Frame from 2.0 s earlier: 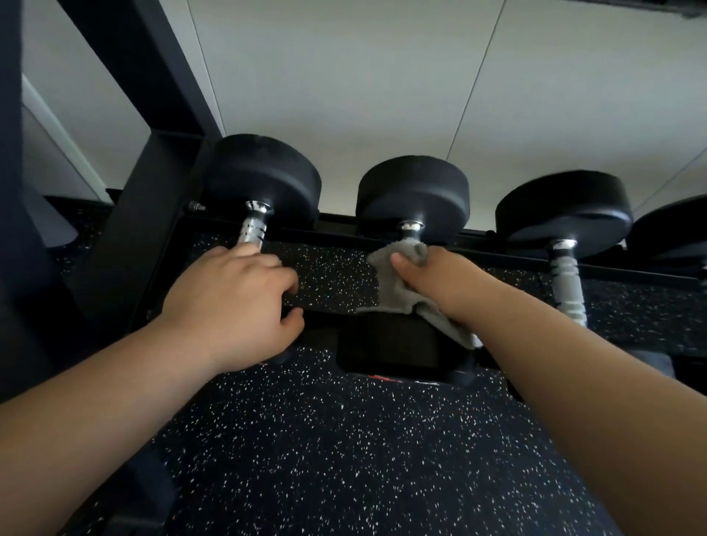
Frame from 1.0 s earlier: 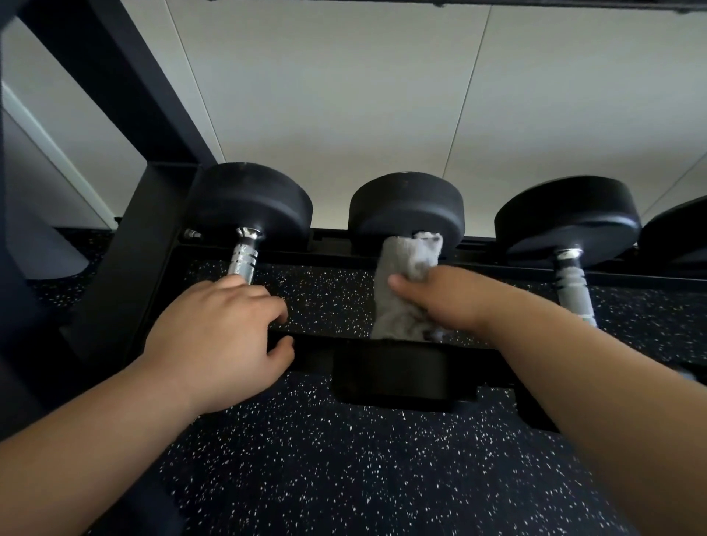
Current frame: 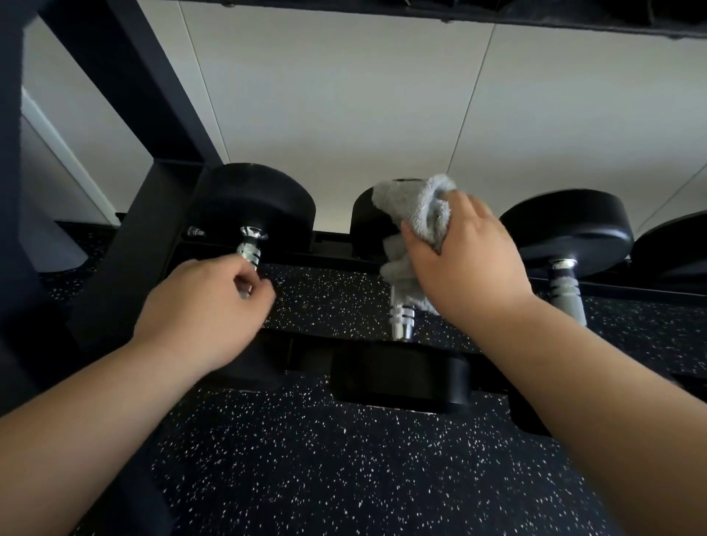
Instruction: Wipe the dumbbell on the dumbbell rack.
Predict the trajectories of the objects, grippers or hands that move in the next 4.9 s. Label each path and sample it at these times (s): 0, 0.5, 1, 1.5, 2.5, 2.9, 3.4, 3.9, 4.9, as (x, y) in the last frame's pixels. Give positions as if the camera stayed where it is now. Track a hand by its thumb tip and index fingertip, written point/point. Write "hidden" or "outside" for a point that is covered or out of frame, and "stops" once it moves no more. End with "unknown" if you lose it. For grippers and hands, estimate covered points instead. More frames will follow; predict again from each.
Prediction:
gray cleaning rag: (414, 227) (354, 203) (462, 225) (460, 256) (397, 231) (386, 227) (251, 175) (244, 179) (191, 199)
left hand: (270, 278)/(261, 285) (275, 287)/(258, 290) (270, 285)/(255, 301) (271, 290)/(258, 303) (273, 283)/(256, 300) (275, 282)/(256, 294) (244, 279)/(230, 284) (248, 280)/(237, 282) (230, 282)/(220, 298)
right hand: (408, 223)/(433, 208) (353, 212)/(351, 182) (463, 189)/(462, 206) (468, 219)/(459, 230) (343, 242)/(349, 230) (324, 229)/(356, 236) (244, 173)/(259, 158) (238, 206)/(244, 152) (184, 203)/(195, 196)

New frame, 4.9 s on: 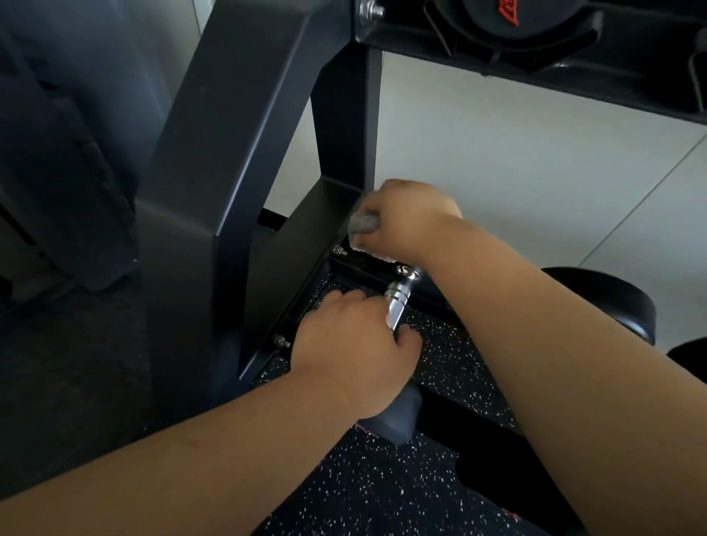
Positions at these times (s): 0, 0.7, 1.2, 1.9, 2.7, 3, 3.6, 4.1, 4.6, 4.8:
gray cleaning rag: (367, 228) (409, 219) (426, 207) (400, 323) (401, 325) (434, 381) (330, 394) (310, 370) (299, 367) (298, 367)
left hand: (405, 327)/(383, 336) (405, 321)/(387, 331) (406, 321)/(389, 330) (359, 281)/(366, 282) (320, 321)/(348, 320) (292, 343)/(336, 332) (274, 395)/(311, 334) (289, 410)/(310, 351) (286, 410)/(303, 357) (283, 404)/(292, 323)
right hand: (363, 230)/(368, 225) (429, 211)/(429, 222) (434, 219)/(439, 192) (378, 255)/(366, 284) (382, 304)/(385, 327) (410, 367)/(439, 387) (313, 390)/(341, 333) (289, 365)/(327, 322) (286, 374)/(324, 330) (281, 391)/(311, 335)

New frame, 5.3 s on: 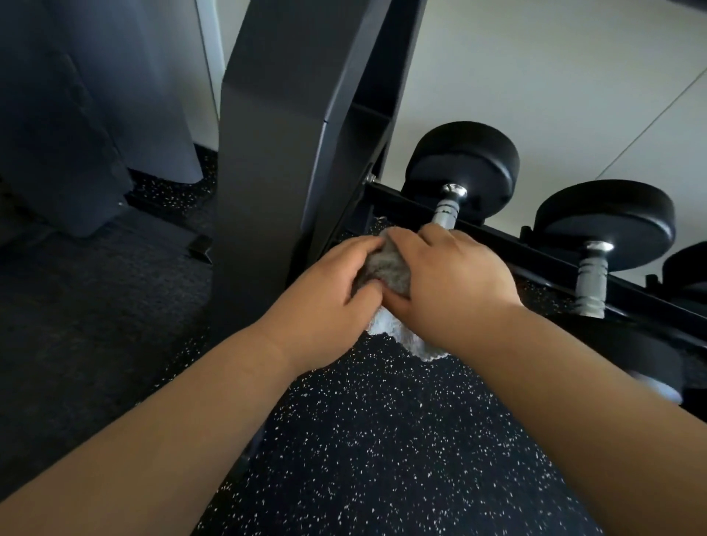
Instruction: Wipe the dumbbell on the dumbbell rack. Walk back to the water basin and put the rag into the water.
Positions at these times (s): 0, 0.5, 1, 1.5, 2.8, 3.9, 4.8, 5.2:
gray cleaning rag: (391, 285) (431, 292) (433, 247) outside hidden hidden hidden hidden
left hand: (373, 279)/(387, 235) (404, 260)/(406, 228) (395, 188)/(378, 163) unknown
right hand: (371, 283)/(390, 232) (443, 301)/(440, 231) (443, 199)/(459, 221) outside unknown

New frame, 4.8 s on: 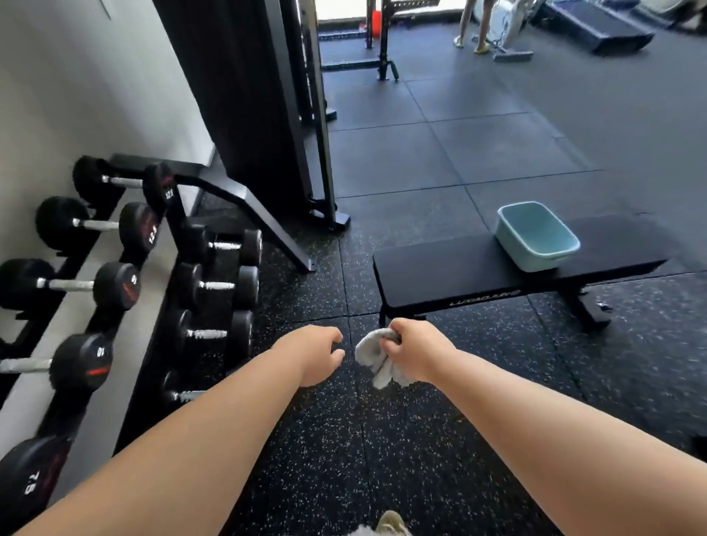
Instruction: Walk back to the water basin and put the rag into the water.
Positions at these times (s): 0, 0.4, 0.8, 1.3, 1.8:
gray cleaning rag: (380, 356) (446, 292) (497, 240) (561, 237) (597, 210)
left hand: (343, 349)/(340, 337) (400, 281)/(397, 277) (455, 231)/(453, 233) (517, 220)/(512, 223) (554, 212)/(546, 217)
right hand: (385, 338)/(392, 346) (454, 279)/(462, 288) (509, 235)/(513, 243) (574, 232)/(576, 238) (605, 204)/(607, 211)

